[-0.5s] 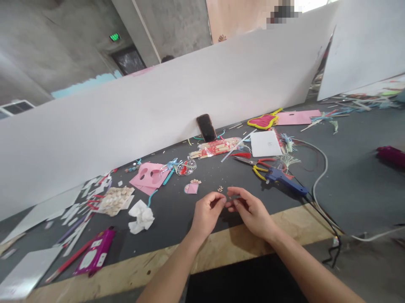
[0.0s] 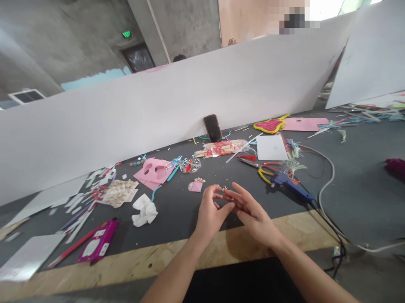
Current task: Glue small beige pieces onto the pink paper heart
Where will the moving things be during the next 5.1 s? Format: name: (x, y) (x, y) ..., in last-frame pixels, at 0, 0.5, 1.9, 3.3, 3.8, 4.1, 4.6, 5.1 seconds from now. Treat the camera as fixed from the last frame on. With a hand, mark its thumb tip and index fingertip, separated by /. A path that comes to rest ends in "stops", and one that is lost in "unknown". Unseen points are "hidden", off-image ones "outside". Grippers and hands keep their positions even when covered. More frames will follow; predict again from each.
small beige piece: (223, 195) (223, 199) (215, 197) (213, 200) hidden hidden hidden (218, 189)
left hand: (230, 203)/(222, 189) (222, 201)/(224, 200) (218, 200)/(220, 203) (211, 200)/(211, 203) (217, 190)/(219, 189) (212, 188)/(216, 187) (213, 193)/(215, 196) (215, 187)/(218, 191)
right hand: (235, 210)/(232, 185) (229, 220)/(224, 191) (249, 218)/(247, 197) unknown

